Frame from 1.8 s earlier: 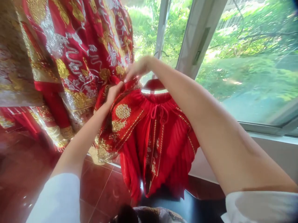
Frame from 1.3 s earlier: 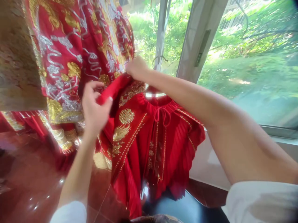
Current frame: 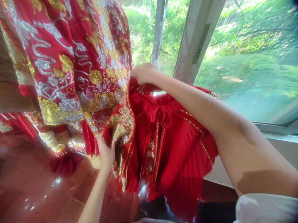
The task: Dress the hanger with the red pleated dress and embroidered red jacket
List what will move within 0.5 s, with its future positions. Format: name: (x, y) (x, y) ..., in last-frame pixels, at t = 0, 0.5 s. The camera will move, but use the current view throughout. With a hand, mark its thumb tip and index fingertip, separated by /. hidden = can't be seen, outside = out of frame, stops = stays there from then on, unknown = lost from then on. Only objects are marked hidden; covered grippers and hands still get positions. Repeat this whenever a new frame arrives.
gold-embroidered red jacket: (121, 124) (114, 127)
left hand: (114, 138)/(106, 134) (103, 130)/(103, 128)

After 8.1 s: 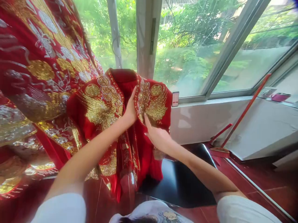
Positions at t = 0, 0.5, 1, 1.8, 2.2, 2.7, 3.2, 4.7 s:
gold-embroidered red jacket: (123, 115) (129, 118) (130, 113) (131, 118) (131, 117) (129, 117) (131, 119) (132, 114)
left hand: (145, 106)/(148, 108) (110, 73)/(104, 81) (108, 67)/(110, 78) (103, 95)/(97, 89) (120, 131)/(110, 124) (136, 143)/(136, 152) (126, 144)/(122, 143) (130, 165)/(129, 164)
right hand: (146, 134)/(142, 118) (136, 80)/(139, 83) (139, 66)/(148, 73) (152, 87)/(149, 83) (138, 128)/(149, 116) (150, 143)/(157, 121) (133, 131)/(136, 125) (144, 163)/(146, 160)

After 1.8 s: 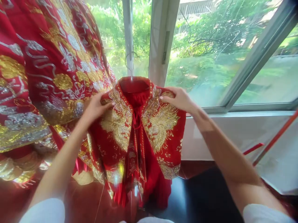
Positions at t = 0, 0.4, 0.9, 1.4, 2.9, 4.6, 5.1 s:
gold-embroidered red jacket: (137, 127) (138, 125) (135, 126) (138, 126) (140, 120) stops
left hand: (113, 102)/(108, 96) (126, 138)/(117, 130) (141, 154)/(139, 164) (131, 152)/(128, 150) (134, 174)/(132, 173) (139, 176)/(135, 171) (137, 177)/(133, 174)
right hand: (162, 97)/(159, 92) (145, 137)/(157, 126) (155, 157)/(164, 135) (139, 140)/(142, 134) (148, 176)/(151, 172) (141, 176)/(146, 170) (139, 185)/(138, 186)

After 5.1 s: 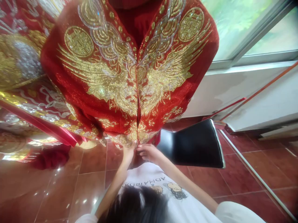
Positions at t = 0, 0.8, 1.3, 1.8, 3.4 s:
gold-embroidered red jacket: (135, 84) (134, 84) (126, 85) (132, 83) (132, 89)
right hand: (139, 146)/(139, 147) (134, 137)/(137, 140) (133, 93)/(135, 94) (211, 16)/(210, 4) outside

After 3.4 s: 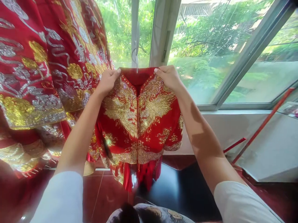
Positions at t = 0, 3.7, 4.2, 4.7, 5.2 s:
gold-embroidered red jacket: (139, 118) (199, 185) (198, 187) stops
red pleated dress: (142, 175) (137, 124) (134, 131) (136, 138) (137, 130)
right hand: (152, 69)/(155, 78) (213, 173)/(228, 175) (148, 108)/(142, 104) (146, 117)/(139, 101) unknown

